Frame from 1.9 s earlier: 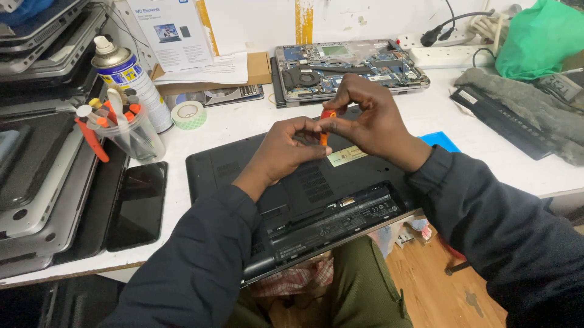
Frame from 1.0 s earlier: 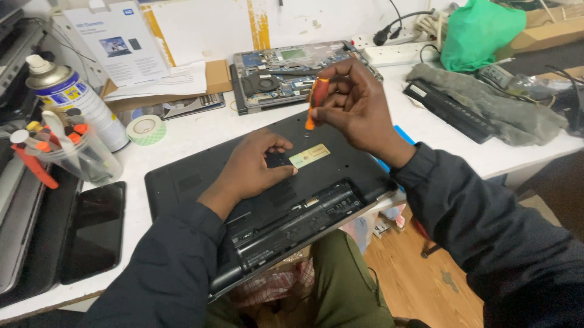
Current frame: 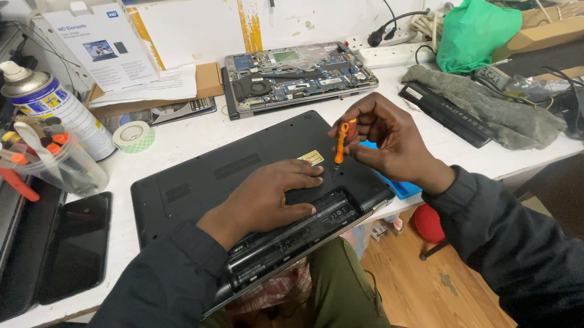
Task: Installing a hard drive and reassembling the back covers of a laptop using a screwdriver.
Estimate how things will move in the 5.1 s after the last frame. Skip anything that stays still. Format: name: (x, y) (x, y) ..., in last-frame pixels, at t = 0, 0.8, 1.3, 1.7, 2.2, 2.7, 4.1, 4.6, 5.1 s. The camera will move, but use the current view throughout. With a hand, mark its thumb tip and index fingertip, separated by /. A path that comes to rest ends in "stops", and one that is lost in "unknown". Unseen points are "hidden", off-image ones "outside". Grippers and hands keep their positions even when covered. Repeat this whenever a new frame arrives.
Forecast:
left hand: (316, 208)/(320, 182) (316, 208)/(321, 183) (318, 206)/(319, 183) (317, 207)/(320, 183) (304, 187)/(318, 180) (302, 188)/(319, 181) (303, 192)/(305, 168) (306, 192)/(306, 167) (301, 194)/(303, 168)
right hand: (346, 146)/(344, 119) (334, 149)/(333, 114) (332, 150)/(328, 121) (338, 139)/(339, 119) (337, 144)/(341, 120) (332, 144)/(341, 123) (341, 139)/(349, 121) (334, 152)/(332, 129) (335, 153)/(336, 126)

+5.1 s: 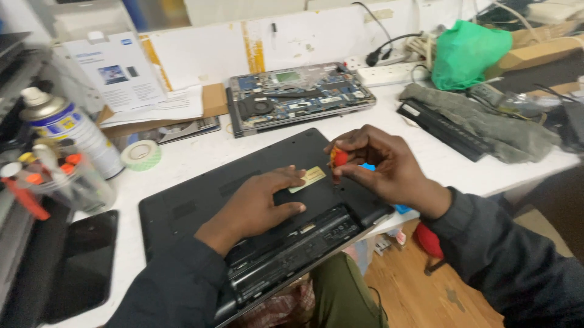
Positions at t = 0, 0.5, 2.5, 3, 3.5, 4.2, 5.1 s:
orange and red screwdriver: (338, 162) (402, 159) (432, 153) stops
long black laptop battery: (443, 129) (443, 129) (461, 89) (328, 216) (284, 259) (288, 265) (296, 245)
left hand: (302, 209)/(304, 184) (304, 210)/(309, 186) (290, 197)/(292, 176) (252, 284)/(244, 216) (263, 296)/(239, 246) (259, 302)/(234, 263) (176, 267)/(140, 257)
right hand: (334, 169)/(335, 144) (402, 158)/(394, 146) (481, 122)/(484, 104) (373, 222)/(361, 186) (331, 250)/(304, 218) (337, 255)/(313, 226) (361, 189)/(358, 167)

